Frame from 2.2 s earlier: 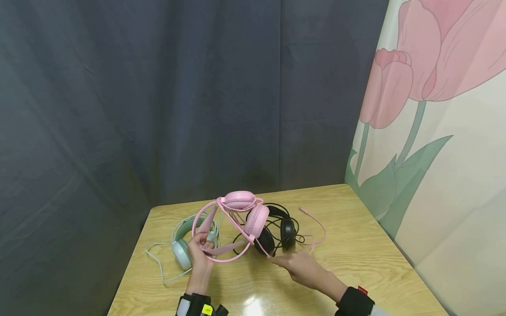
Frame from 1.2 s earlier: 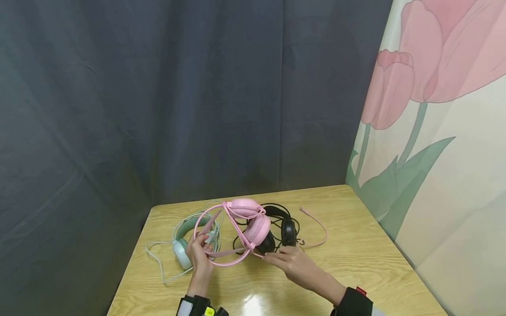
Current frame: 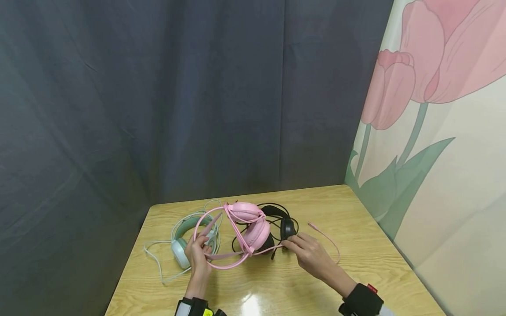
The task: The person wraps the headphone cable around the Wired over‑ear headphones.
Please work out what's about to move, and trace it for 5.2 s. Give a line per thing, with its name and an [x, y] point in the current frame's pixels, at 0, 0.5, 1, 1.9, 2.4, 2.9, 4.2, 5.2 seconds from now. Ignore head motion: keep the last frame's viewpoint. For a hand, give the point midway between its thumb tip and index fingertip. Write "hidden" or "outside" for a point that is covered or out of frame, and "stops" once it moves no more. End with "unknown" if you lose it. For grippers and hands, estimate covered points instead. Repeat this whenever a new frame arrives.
pink over-ear headphones with cable: [240, 233] [242, 236] [244, 239] [250, 247] [254, 250] [255, 252] [261, 270] [255, 268]
left hand: [212, 235] [214, 235] [217, 237] [222, 240] [227, 242] [231, 242] [235, 250] [228, 247]
right hand: [292, 243] [292, 241] [292, 240] [290, 233] [280, 238] [272, 237] [283, 230] [298, 230]

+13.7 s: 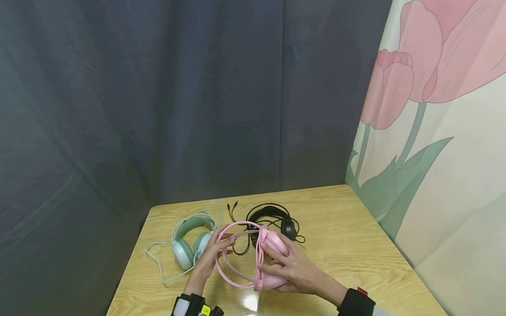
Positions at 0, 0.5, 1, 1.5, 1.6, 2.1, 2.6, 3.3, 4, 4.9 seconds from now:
pink over-ear headphones with cable: [257, 255] [305, 211] [333, 219] [337, 220] [337, 220] [335, 220] [339, 223] stops
black over-ear headphones with cable: [273, 222] [273, 222] [273, 222] [273, 222] [273, 222] [273, 222] [273, 222] [273, 224] [274, 227] [269, 236]
left hand: [236, 233] [225, 237] [219, 244] [218, 243] [217, 243] [214, 244] [214, 243] [213, 245] [214, 245] [221, 230]
right hand: [272, 278] [310, 225] [335, 223] [338, 221] [338, 222] [333, 220] [280, 232] [267, 235] [281, 241] [276, 260]

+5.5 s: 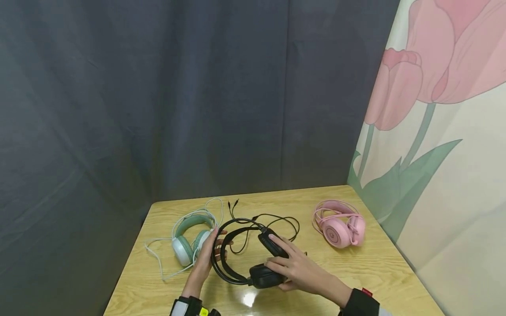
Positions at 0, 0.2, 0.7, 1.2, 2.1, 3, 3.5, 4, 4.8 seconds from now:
black over-ear headphones with cable: [252, 252] [252, 251] [250, 251] [247, 249] [241, 247] [243, 251] [247, 257] [249, 258] [253, 262]
left hand: [228, 230] [233, 234] [231, 239] [225, 238] [217, 237] [220, 241] [225, 243] [228, 243] [232, 245]
right hand: [277, 276] [277, 272] [275, 272] [271, 267] [305, 254] [283, 261] [275, 256] [271, 254] [264, 242]

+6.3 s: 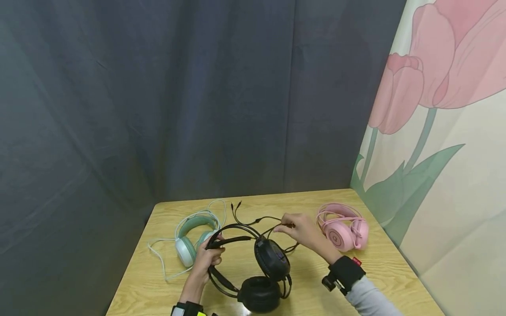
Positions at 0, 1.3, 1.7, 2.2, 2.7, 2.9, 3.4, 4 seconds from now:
black over-ear headphones with cable: [255, 267] [250, 256] [248, 250] [248, 237] [250, 227] [249, 223] [242, 221] [231, 225]
left hand: [230, 245] [225, 240] [224, 236] [223, 230] [226, 223] [225, 222] [216, 225] [206, 229]
right hand: [284, 230] [293, 233] [288, 238] [285, 247] [277, 259] [273, 257] [265, 256] [279, 255]

